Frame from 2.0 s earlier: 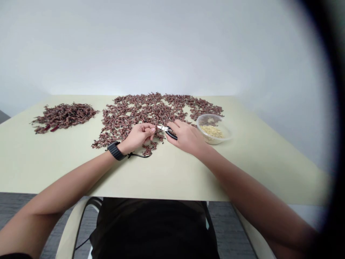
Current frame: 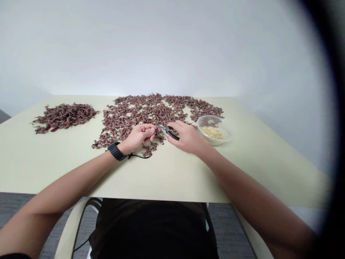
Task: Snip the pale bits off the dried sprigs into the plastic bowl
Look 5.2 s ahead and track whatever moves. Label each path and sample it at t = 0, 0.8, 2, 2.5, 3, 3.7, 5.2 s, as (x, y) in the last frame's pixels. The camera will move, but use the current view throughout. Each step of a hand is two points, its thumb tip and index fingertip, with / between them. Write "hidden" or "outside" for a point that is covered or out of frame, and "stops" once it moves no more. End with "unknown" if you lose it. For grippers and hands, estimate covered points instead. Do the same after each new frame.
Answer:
black-handled metal snips: (169, 132) (164, 132) (167, 131) (165, 131) (161, 136) (166, 131) (163, 135)
left hand: (157, 129)/(159, 131) (159, 131)/(154, 129) (157, 127)/(158, 129) (159, 128)/(158, 129) (150, 131)/(155, 122) (159, 129)/(158, 130) (151, 131)/(156, 123)
right hand: (169, 135)/(167, 128) (161, 135)/(160, 138) (166, 134)/(166, 129) (163, 134)/(164, 136) (160, 133)/(160, 139) (165, 134)/(167, 133) (162, 130)/(162, 140)

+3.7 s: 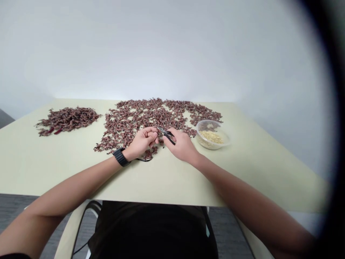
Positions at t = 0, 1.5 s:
left hand: (160, 133)/(159, 134) (152, 135)/(157, 127)
right hand: (166, 137)/(167, 137) (163, 135)/(162, 144)

